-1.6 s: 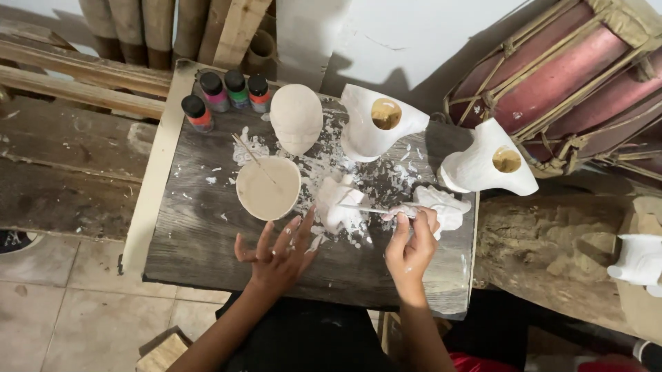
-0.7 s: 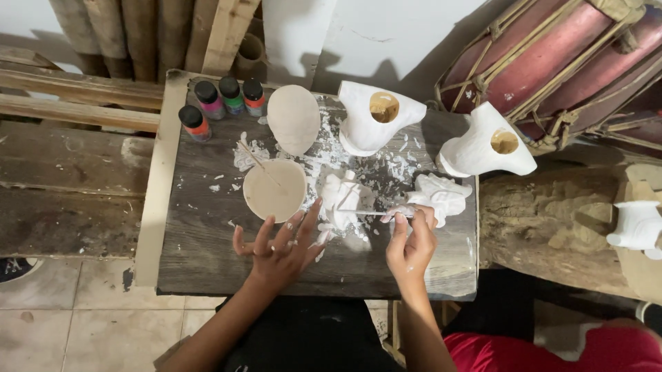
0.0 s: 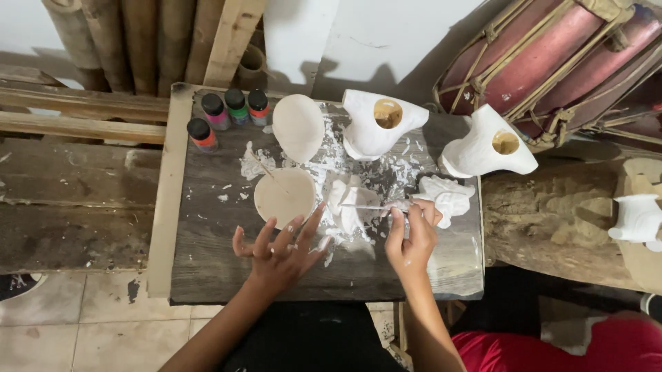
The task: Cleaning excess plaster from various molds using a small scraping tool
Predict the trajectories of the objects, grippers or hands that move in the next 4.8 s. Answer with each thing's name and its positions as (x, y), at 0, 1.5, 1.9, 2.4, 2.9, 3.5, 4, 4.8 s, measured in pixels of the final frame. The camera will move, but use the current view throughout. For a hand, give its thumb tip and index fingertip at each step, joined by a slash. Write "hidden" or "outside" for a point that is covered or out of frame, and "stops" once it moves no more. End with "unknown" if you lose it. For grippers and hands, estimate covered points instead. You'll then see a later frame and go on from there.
thin plaster-coated brush-like tool: (380, 208) (278, 199) (338, 193) (400, 218) (394, 218) (397, 209) (394, 224) (400, 221)
left hand: (320, 237)/(316, 205) (292, 238)/(249, 195) (293, 244)/(255, 202) (339, 251)/(318, 214) (344, 257)/(333, 216) (351, 264)/(336, 226) (357, 263)/(339, 227) (359, 254)/(340, 227)
right hand: (399, 210)/(395, 216) (284, 204)/(281, 210) (375, 179)/(364, 178) (439, 216)/(429, 221) (422, 217)/(413, 223) (427, 209)/(418, 209) (419, 216)/(411, 220) (426, 217)/(413, 219)

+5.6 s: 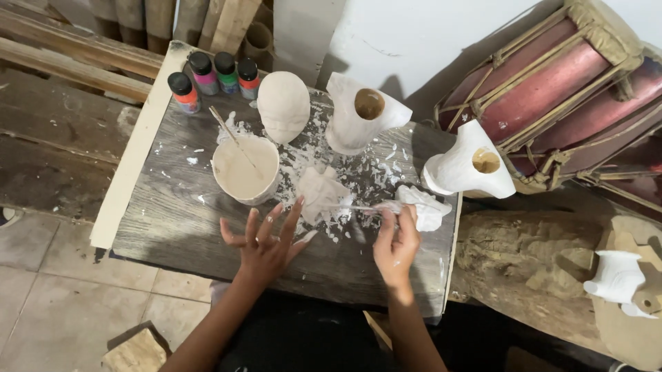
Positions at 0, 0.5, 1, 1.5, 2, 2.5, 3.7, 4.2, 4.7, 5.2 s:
thin plaster-coated brush-like tool: (362, 209) (360, 212) (380, 211) (359, 226) (352, 225) (348, 221) hidden (291, 162) (363, 199) (363, 196)
left hand: (309, 242)/(301, 200) (307, 243)/(279, 216) (308, 242)/(246, 210) (284, 223)/(242, 188) (274, 215)/(237, 181) (268, 202)/(233, 167) (211, 173)/(177, 119) (201, 165)/(176, 111) (205, 168)/(176, 114) (212, 173)/(182, 123)
right hand: (387, 211)/(374, 208) (389, 216)/(381, 215) (406, 216)/(393, 213) (379, 230)/(369, 228) (371, 228)/(362, 230) (372, 225)/(365, 229) (242, 157)/(246, 164) (332, 151)/(322, 157) (397, 206)/(386, 209) (393, 203)/(382, 208)

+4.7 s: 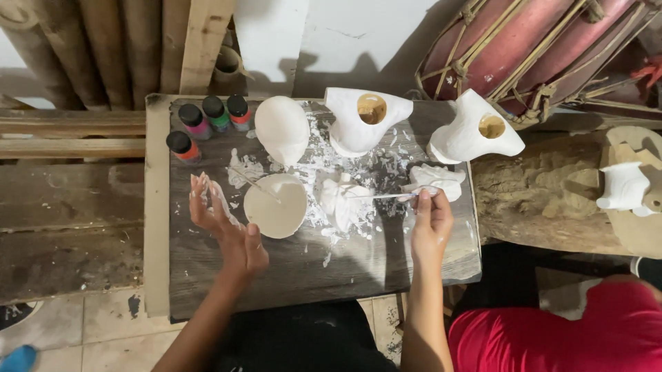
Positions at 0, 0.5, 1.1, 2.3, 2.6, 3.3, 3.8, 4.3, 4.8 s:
thin plaster-coated brush-like tool: (391, 195) (391, 194) (392, 192) (400, 197) (403, 199) (403, 197) (399, 186) (402, 188) (397, 185)
left hand: (253, 225)/(211, 186) (261, 227)/(220, 193) (274, 233)/(229, 205) (294, 252)/(252, 235) (297, 255)/(257, 239) (317, 260)/(277, 249) (324, 254)/(290, 247) (323, 253)/(289, 248) (319, 247)/(285, 250)

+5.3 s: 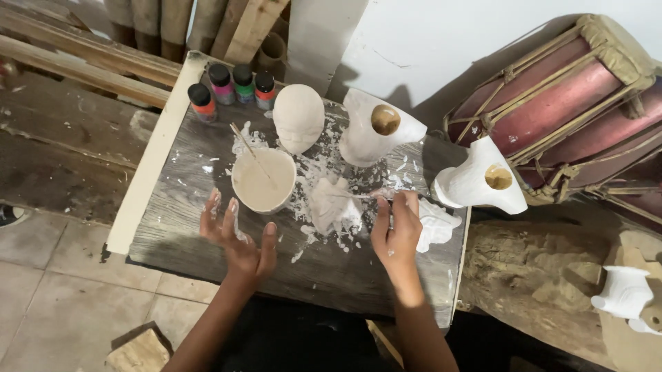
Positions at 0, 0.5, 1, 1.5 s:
thin plaster-coated brush-like tool: (369, 196) (354, 202) (349, 191) (343, 211)
left hand: (271, 224)/(234, 205) (254, 215)/(221, 189) (242, 207)/(210, 177) (228, 200)/(206, 168)
right hand: (386, 197)/(385, 211) (373, 204)/(373, 215) (361, 195)/(361, 208) (360, 218)/(356, 225)

